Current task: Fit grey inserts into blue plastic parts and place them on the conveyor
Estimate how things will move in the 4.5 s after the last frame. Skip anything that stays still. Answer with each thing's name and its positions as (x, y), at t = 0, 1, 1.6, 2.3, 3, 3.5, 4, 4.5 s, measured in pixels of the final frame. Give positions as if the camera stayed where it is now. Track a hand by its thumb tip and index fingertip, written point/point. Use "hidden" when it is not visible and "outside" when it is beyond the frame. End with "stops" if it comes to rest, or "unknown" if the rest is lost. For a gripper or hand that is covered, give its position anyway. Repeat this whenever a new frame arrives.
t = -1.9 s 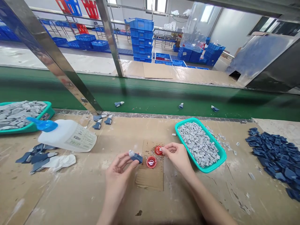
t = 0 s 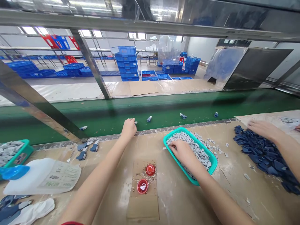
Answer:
white glue bottle with blue nozzle: (41, 177) (43, 180) (97, 169) (120, 154) (113, 160) (82, 173) (72, 177) (72, 177)
blue plastic part: (149, 119) (149, 119) (149, 119) (149, 119) (149, 119) (149, 119) (149, 119) (142, 146)
small grey insert: hidden (154, 165) (155, 170) (160, 166) (156, 169) (153, 170) (154, 169) (158, 165)
left hand: (140, 123)/(138, 119) (74, 177)/(31, 181) (97, 173)/(105, 164) (121, 162)/(134, 155) (110, 167)/(116, 155) (97, 181)/(73, 169) (119, 184)/(126, 175) (143, 147)/(145, 142)
right hand: (172, 147)/(169, 149) (156, 165)/(155, 163) (157, 168)/(158, 169) (162, 166)/(163, 168) (157, 167)/(158, 170) (154, 168)/(156, 171) (157, 168)/(156, 171) (160, 163)/(161, 166)

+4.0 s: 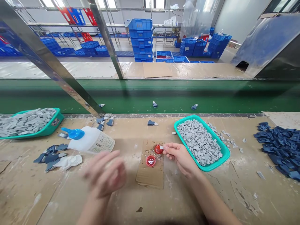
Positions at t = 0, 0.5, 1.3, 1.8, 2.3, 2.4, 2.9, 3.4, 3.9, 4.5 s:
blue plastic part: (152, 123) (151, 124) (160, 148) (156, 111) (145, 102) (142, 103) stops
blue plastic part: (155, 104) (155, 104) (155, 104) (155, 104) (155, 104) (154, 106) (148, 113) (134, 154) (149, 155) (157, 157)
small grey insert: hidden hidden hidden hidden hidden (187, 133) (166, 145) (161, 148) (159, 153) (161, 158)
left hand: (130, 153)/(136, 147) (152, 127)/(155, 123) (163, 153)/(159, 146) (156, 114)/(148, 105) (141, 102)/(132, 92) (135, 100)/(127, 93) (145, 116)/(143, 110) (137, 158)/(131, 145) (151, 159)/(144, 147) (159, 161)/(153, 148)
right hand: (165, 147)/(163, 149) (168, 143)/(169, 145) (165, 149)/(169, 147) (190, 133)/(188, 134) (187, 133)/(185, 135) (188, 133)/(186, 135) (167, 145)/(167, 146) (162, 148)/(162, 150) (162, 152)/(162, 154) (160, 158)/(164, 155)

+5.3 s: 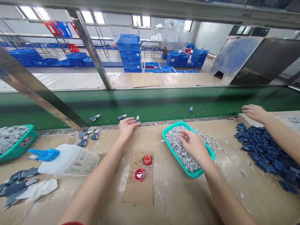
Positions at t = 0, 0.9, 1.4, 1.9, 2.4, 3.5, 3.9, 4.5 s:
blue plastic part: (138, 119) (97, 121) (97, 121) (97, 121) (97, 121) (97, 121) (97, 121) hidden
blue plastic part: (122, 117) (117, 116) (113, 171) (109, 174) (121, 176) (148, 127) (138, 114) (101, 117)
blue plastic part: (191, 110) (191, 110) (191, 110) (191, 110) (191, 110) (191, 110) (191, 110) (149, 113)
small grey insert: hidden (164, 146) (150, 164) (149, 160) (146, 165) hidden hidden hidden
left hand: (142, 124)/(137, 120) (121, 117)/(117, 112) (124, 169)/(122, 155) (121, 175)/(116, 164) (134, 176)/(125, 163) (148, 130)/(143, 121) (137, 115)/(133, 109) (151, 115)/(150, 113)
right hand: (178, 137)/(177, 133) (163, 150)/(165, 146) (151, 165)/(149, 162) (149, 161)/(151, 162) (148, 165)/(150, 167) (173, 143)/(174, 145) (179, 145)/(178, 147) (167, 152)/(164, 149)

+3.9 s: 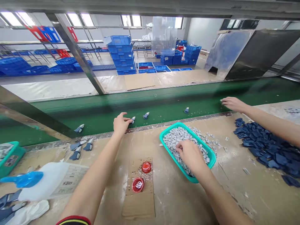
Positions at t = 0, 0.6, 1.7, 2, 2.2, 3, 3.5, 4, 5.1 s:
blue plastic part: (132, 120) (87, 130) stops
blue plastic part: (146, 116) (143, 119) (136, 180) (139, 177) (143, 179) (134, 125) (125, 121) stops
blue plastic part: (187, 111) (187, 111) (187, 111) (187, 111) (187, 111) (187, 111) (156, 113) (151, 122) outside
small grey insert: hidden (165, 158) (144, 176) (139, 184) (140, 187) hidden hidden hidden hidden
left hand: (132, 120)/(128, 114) (147, 119)/(145, 116) (134, 188)/(128, 178) (137, 189)/(131, 181) (140, 192)/(134, 184) (139, 129)/(129, 113) (153, 115)/(151, 110) (153, 120)/(151, 116) (112, 196)/(114, 181)
right hand: (178, 148)/(177, 151) (166, 160)/(163, 156) (146, 177)/(148, 178) (141, 184)/(144, 185) (141, 187)/(147, 181) (182, 150)/(182, 153) (179, 150)/(179, 151) (179, 147)/(180, 152) (148, 171)/(152, 171)

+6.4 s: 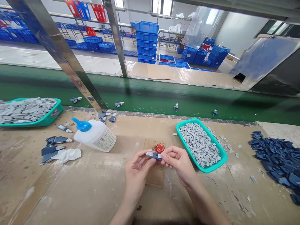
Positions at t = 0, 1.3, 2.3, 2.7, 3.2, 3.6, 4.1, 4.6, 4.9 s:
blue plastic part: (154, 156) (157, 105) (137, 98) stops
blue plastic part: (176, 107) (176, 107) (153, 124) (145, 143) (144, 148) (154, 150) (164, 152) (161, 112) (160, 105)
small grey insert: hidden hidden (164, 145) (163, 146) (164, 146) (163, 151) (165, 156) hidden hidden
left hand: (156, 158)/(152, 151) (155, 110)/(152, 98) (153, 130)/(152, 123) (144, 151)/(140, 139) (146, 154)/(143, 145) (157, 157)/(151, 148) (166, 160)/(161, 151) (162, 118)/(154, 106) (159, 108)/(158, 95)
right hand: (162, 153)/(163, 156) (191, 138)/(191, 139) (165, 145)/(165, 147) (164, 146)/(165, 148) (164, 145)/(165, 148) (165, 150)/(165, 150) (164, 156)/(164, 152) (196, 138)/(195, 138) (193, 138)/(193, 140)

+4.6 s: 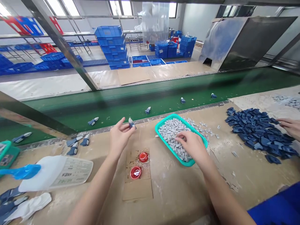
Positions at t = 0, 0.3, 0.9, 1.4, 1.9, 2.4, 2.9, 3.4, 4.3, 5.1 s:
blue plastic part: (132, 123) (134, 114) (121, 116) (99, 119) stops
blue plastic part: (148, 110) (148, 110) (137, 114) (113, 163) (136, 163) (146, 159) (141, 114) (134, 112) stops
blue plastic part: (183, 100) (183, 100) (183, 100) (183, 100) (183, 100) (183, 100) (183, 100) (163, 122) (98, 191) (128, 175)
small grey insert: hidden hidden (150, 152) (143, 158) (138, 164) (145, 163) hidden hidden hidden hidden
small grey insert: hidden hidden hidden hidden hidden hidden hidden (176, 139) (142, 159) (137, 171)
left hand: (136, 128)/(125, 117) (134, 116)/(130, 104) (137, 117)/(140, 111) (113, 167)/(109, 158) (133, 171)/(127, 163) (145, 168)/(143, 157) (142, 118)/(139, 106) (153, 106)/(150, 102) (113, 189)/(106, 181) (136, 176)/(128, 170)
right hand: (174, 137)/(174, 137) (173, 138)/(173, 139) (151, 153)/(152, 153) (144, 157)/(146, 159) (138, 165)/(142, 166) (143, 164)/(149, 161) (181, 134)/(181, 135) (176, 138)/(176, 141) (142, 159)/(144, 160) (139, 172)/(142, 172)

